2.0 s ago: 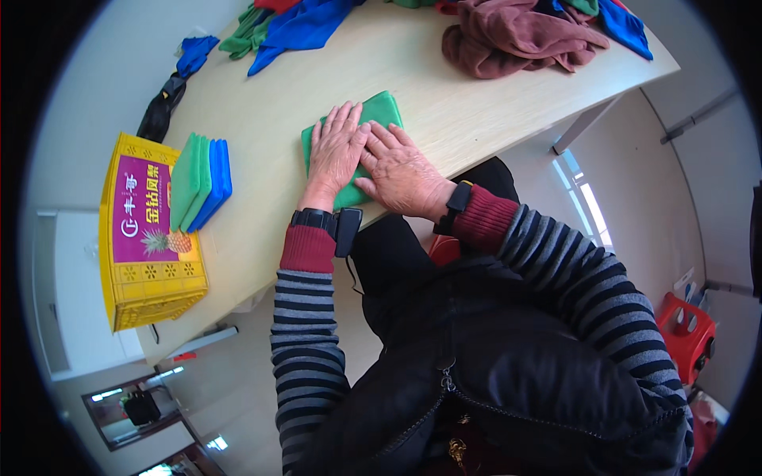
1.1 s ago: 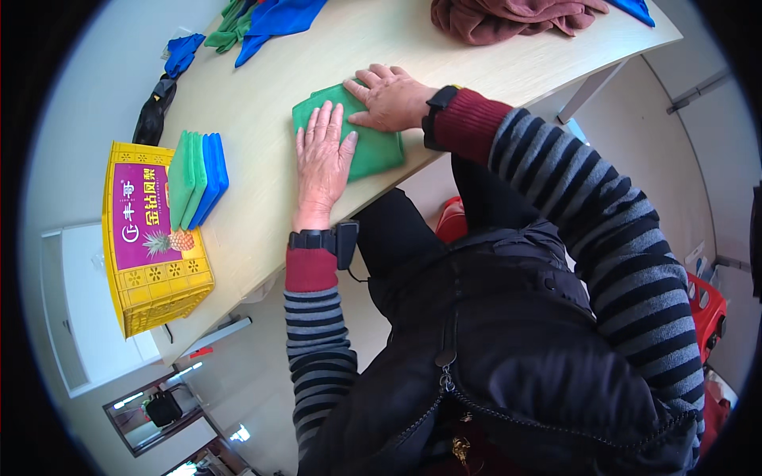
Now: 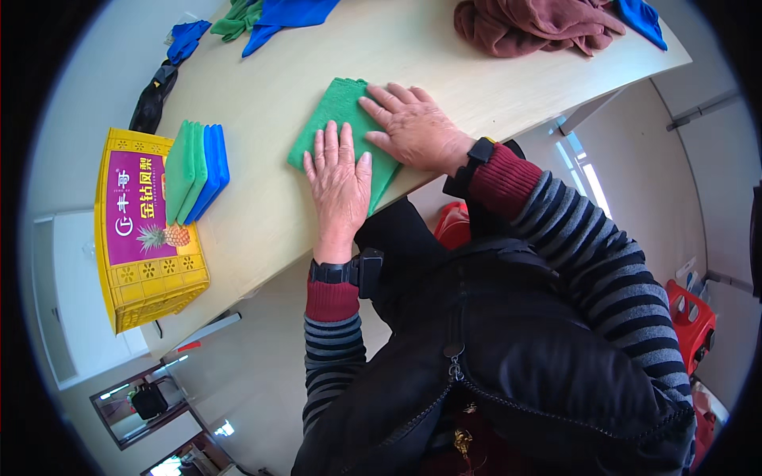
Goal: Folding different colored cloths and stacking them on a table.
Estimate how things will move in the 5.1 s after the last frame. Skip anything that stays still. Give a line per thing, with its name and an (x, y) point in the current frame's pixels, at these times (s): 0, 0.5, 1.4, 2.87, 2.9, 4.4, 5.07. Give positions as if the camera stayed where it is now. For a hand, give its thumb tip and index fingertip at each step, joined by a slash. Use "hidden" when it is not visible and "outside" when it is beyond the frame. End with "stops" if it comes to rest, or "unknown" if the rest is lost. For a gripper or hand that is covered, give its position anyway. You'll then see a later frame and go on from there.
green folded cloth: (357, 140) (345, 143) (351, 150) (354, 143) (347, 146) (325, 253) (148, 175)
left hand: (367, 155)/(342, 126) (385, 185)/(353, 153) (371, 222)/(361, 198) (362, 172)/(339, 144) (365, 171)/(341, 143) (335, 243)/(341, 222) (130, 185)/(137, 175)
right hand: (368, 137)/(364, 98) (335, 160)/(327, 125) (350, 146)/(340, 112) (360, 159)/(352, 115) (364, 156)/(354, 113) (363, 236)/(336, 197) (418, 152)/(406, 120)

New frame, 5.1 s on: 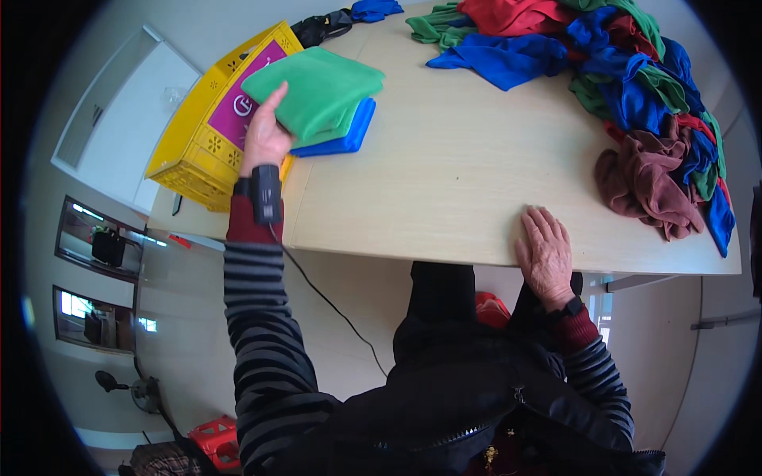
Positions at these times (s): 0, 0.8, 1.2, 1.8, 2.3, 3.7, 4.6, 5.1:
green folded cloth: (313, 90) (309, 92) (328, 101) stops
long reddish-brown towel: (662, 184) (662, 184) (662, 184) (662, 184) (678, 150) (487, 173) (472, 198) (490, 210)
crumpled brown towel: (617, 182) (617, 182) (617, 182) (617, 182) (617, 182) (676, 195) (666, 196) (666, 196)
left hand: (288, 82)/(295, 80) (291, 91)/(299, 90) (305, 106)/(319, 102) (458, 221)/(459, 222) (469, 225)/(467, 227) (456, 219)/(450, 206) (464, 161)/(459, 160) (532, 118)/(523, 111)
right hand: (522, 242)/(528, 214) (518, 245)/(526, 215) (519, 248)/(530, 219) (627, 212)/(637, 208) (714, 143)/(715, 137) (669, 211)/(670, 201) (560, 246)/(566, 235) (569, 259)/(569, 248)

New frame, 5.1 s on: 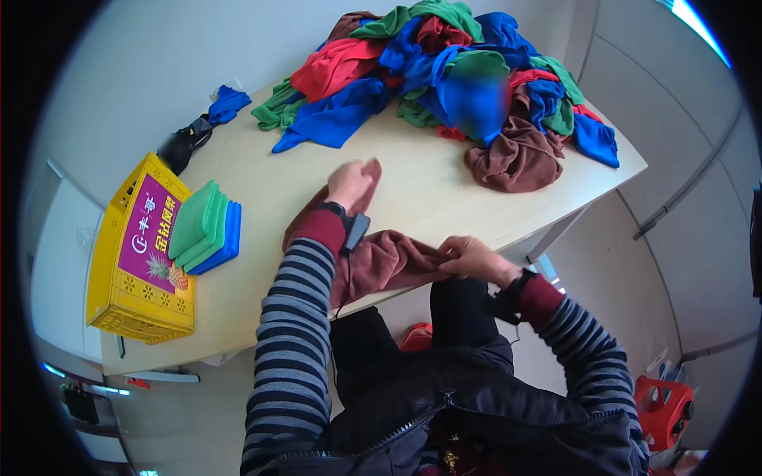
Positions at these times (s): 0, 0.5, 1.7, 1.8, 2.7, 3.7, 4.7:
long reddish-brown towel: (363, 256) (337, 111) (366, 219) (349, 201) (345, 252) (332, 282) (325, 244)
left hand: (363, 160)/(355, 157) (161, 145)/(163, 143) (252, 190)/(249, 188) (231, 168)/(226, 168) (225, 322)/(222, 320) (323, 256)/(316, 239) (355, 334)/(345, 326)
right hand: (440, 264)/(438, 254) (524, 119)/(521, 107) (529, 180)/(525, 176) (526, 141)/(519, 136) (530, 224)/(521, 223) (334, 257)/(316, 246) (330, 141)/(319, 135)

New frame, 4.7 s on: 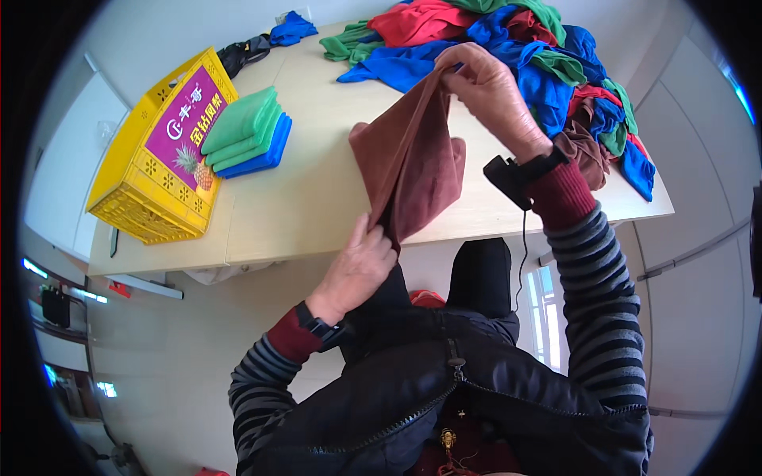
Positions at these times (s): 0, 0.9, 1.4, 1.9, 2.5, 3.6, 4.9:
long reddish-brown towel: (408, 164) (416, 149) (439, 121) (492, 69) (420, 170) (406, 174) (400, 175)
left hand: (394, 268)/(387, 257) (227, 141)/(211, 137) (272, 54)/(266, 48) (351, 20)/(347, 11) (355, 241)/(356, 224) (302, 206)/(300, 204) (450, 192)/(445, 197)
right hand: (446, 75)/(439, 66) (561, 63)/(552, 61) (571, 60)/(566, 57) (604, 88)/(601, 73) (365, 238)/(362, 227) (483, 199)/(481, 194) (469, 194)/(473, 185)

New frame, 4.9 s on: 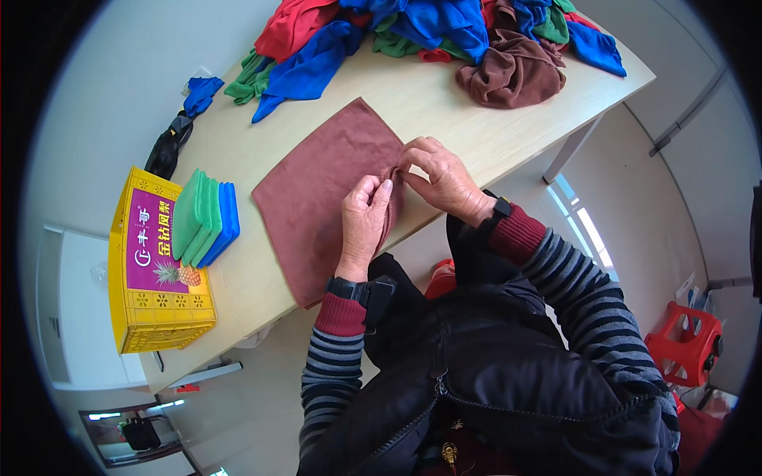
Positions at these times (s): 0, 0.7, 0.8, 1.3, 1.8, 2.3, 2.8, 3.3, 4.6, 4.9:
long reddish-brown towel: (327, 196) (325, 198) (325, 199) (325, 199) (331, 203) (333, 204) (329, 194) (289, 167) (348, 188) (353, 192)
left hand: (387, 184)/(385, 190) (394, 177)/(391, 176) (395, 178)/(391, 176) (398, 185)/(397, 184) (378, 257)/(368, 247) (309, 305)/(300, 296) (297, 288)/(289, 286) (158, 249)/(150, 244) (299, 290)/(296, 288) (298, 276)/(297, 270)
right hand: (408, 175)/(406, 165) (412, 171)/(405, 166) (412, 172)/(405, 166) (411, 176)/(402, 168) (418, 169)/(407, 166) (424, 161)/(415, 154) (419, 151)/(410, 146) (398, 17)/(391, 17) (462, 191)/(461, 189) (427, 195)/(423, 177)

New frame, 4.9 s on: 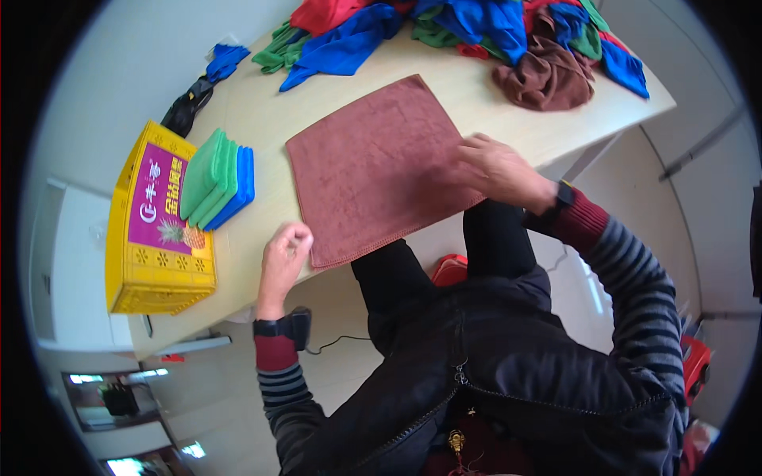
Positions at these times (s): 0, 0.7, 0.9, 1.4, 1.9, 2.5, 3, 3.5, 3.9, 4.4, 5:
long reddish-brown towel: (379, 170) (379, 170) (379, 170) (379, 170) (379, 170) (379, 170) (377, 171) (373, 177) (376, 167) (374, 164) (376, 189)
right hand: (458, 179)/(455, 162) (436, 157)/(441, 126) (391, 148)/(394, 114) (393, 120)/(397, 90) (390, 104)/(401, 79) (421, 185)/(416, 145) (470, 200)/(450, 169) (479, 173)/(465, 170) (425, 112)/(430, 115) (447, 132)/(453, 122) (462, 151)/(460, 135)

